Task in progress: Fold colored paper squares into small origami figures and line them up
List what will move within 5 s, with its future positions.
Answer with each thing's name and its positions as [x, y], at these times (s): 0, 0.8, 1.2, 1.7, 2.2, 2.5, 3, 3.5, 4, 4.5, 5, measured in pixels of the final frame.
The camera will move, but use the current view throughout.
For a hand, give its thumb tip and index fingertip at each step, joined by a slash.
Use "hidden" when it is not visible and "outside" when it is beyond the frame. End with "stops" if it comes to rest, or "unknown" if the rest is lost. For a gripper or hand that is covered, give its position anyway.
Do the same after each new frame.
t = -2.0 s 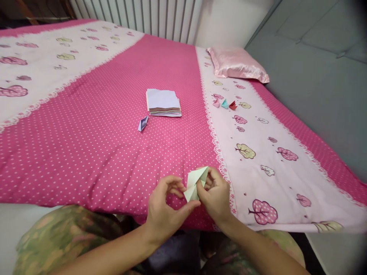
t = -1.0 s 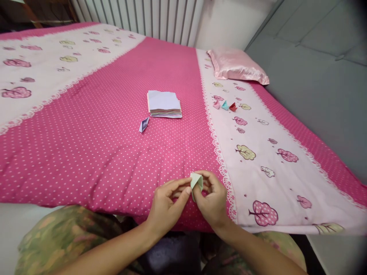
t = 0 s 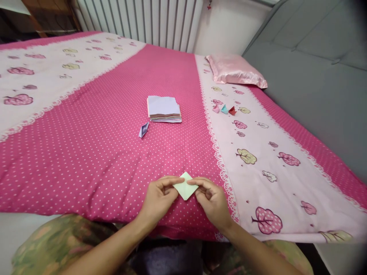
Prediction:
left hand: [180, 187]/[186, 180] [179, 190]/[185, 187] [180, 189]/[183, 186] [179, 185]/[182, 185] [177, 179]/[175, 185] [177, 179]/[175, 182] [179, 181]/[179, 180] [185, 188]/[187, 181] [184, 185]/[187, 184] [185, 188]/[188, 184] [187, 190]/[191, 188]
right hand: [197, 191]/[188, 183] [192, 195]/[184, 185] [192, 191]/[187, 183] [192, 185]/[187, 183] [191, 178]/[194, 183] [191, 179]/[192, 179] [190, 182]/[189, 181] [191, 185]/[189, 184] [190, 189]/[190, 183] [193, 187]/[191, 189] [189, 192]/[190, 188]

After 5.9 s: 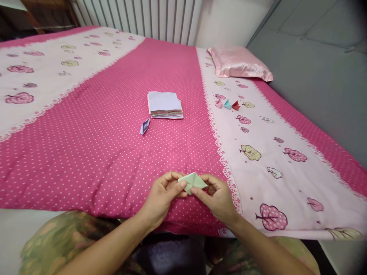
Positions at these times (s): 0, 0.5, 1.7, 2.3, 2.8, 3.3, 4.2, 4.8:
light green origami paper: [192, 183] [194, 180] [188, 183] [187, 177] [185, 178] [186, 180] [191, 187] [191, 188]
left hand: [188, 182]/[185, 181] [189, 183]/[185, 187] [179, 186]/[185, 181] [182, 181]/[180, 183] [180, 178]/[178, 178] [184, 182]/[181, 181] [188, 189]/[189, 200] [188, 186]/[191, 187]
right hand: [191, 189]/[192, 183] [192, 189]/[191, 187] [200, 182]/[195, 185] [195, 181]/[192, 181] [192, 178]/[192, 175] [191, 183]/[191, 182] [192, 187]/[193, 189] [190, 187]/[190, 185]

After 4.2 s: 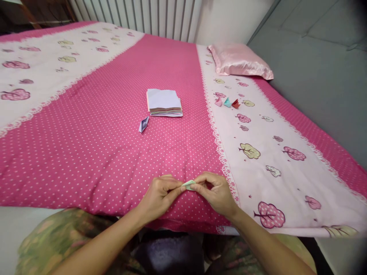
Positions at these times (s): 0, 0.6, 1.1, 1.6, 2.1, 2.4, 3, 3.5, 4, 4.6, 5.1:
left hand: [186, 187]/[187, 198] [187, 184]/[190, 185] [187, 184]/[192, 186] [185, 179]/[192, 175] [192, 189]/[195, 176] [191, 189]/[192, 178] [182, 189]/[191, 178] [183, 183]/[192, 180] [190, 189]/[190, 182] [190, 189]/[188, 196] [191, 193]/[187, 203]
right hand: [191, 185]/[192, 187] [188, 186]/[188, 184] [191, 181]/[193, 184] [193, 176]/[194, 178] [192, 178]/[191, 177] [189, 188]/[188, 179] [188, 190]/[185, 180] [192, 188]/[192, 184] [195, 192]/[189, 192] [190, 186]/[189, 177] [193, 184]/[194, 192]

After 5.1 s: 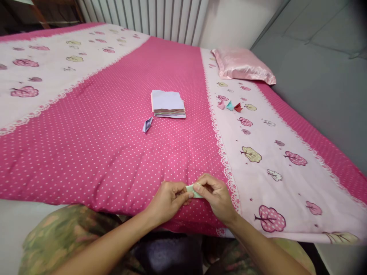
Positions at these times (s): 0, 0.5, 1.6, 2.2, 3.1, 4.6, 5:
light green origami paper: [193, 191] [192, 182] [191, 185] [192, 184] stops
left hand: [193, 193]/[189, 203] [194, 191]/[190, 193] [188, 186]/[191, 183] [189, 183]/[192, 182] [181, 176]/[182, 180] [187, 187]/[189, 187] [186, 188]/[188, 186]
right hand: [195, 185]/[196, 192] [191, 185]/[191, 185] [193, 187]/[189, 183] [195, 187]/[191, 185] [200, 184]/[197, 181] [191, 177]/[191, 175] [195, 177]/[190, 175]

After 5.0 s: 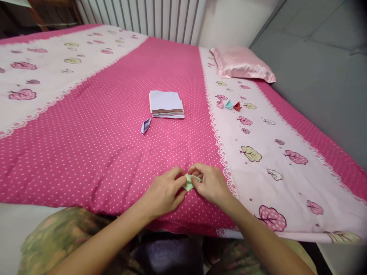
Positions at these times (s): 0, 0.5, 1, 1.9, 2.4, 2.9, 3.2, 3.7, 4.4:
light green origami paper: [190, 183] [187, 183] [187, 181] [190, 182] [189, 182] [191, 182] [190, 180] [182, 183] [183, 178]
left hand: [185, 189]/[187, 187] [185, 188]/[184, 188] [184, 188]/[183, 187] [185, 188]/[190, 178] [183, 188]/[188, 184] [186, 193]/[192, 190] [185, 191]/[189, 189] [180, 180]/[180, 173] [177, 184]/[188, 173]
right hand: [194, 177]/[189, 175] [195, 184]/[194, 187] [196, 184]/[195, 185] [205, 183]/[191, 175] [195, 180]/[192, 179] [192, 175]/[190, 176] [193, 173]/[191, 175] [189, 180]/[186, 184] [192, 175]/[186, 172]

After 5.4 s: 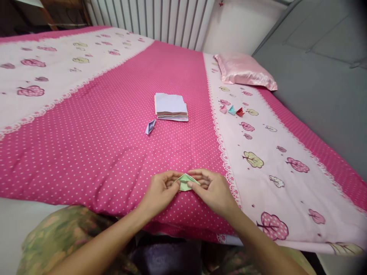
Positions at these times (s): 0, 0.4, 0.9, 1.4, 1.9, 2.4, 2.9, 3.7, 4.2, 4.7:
left hand: [182, 182]/[188, 178] [181, 184]/[188, 180] [182, 185]/[187, 178] [184, 182]/[188, 179] [180, 172]/[178, 171] [179, 182]/[177, 171] [178, 180]/[179, 178] [178, 176]/[180, 182] [179, 174]/[180, 182] [177, 168]/[180, 167]
right hand: [190, 183]/[187, 174] [192, 179]/[187, 175] [192, 180]/[187, 178] [193, 180]/[186, 178] [198, 174]/[190, 171] [200, 184]/[187, 178] [194, 188]/[189, 190] [188, 192]/[182, 194] [182, 195]/[182, 198] [190, 186]/[186, 186]

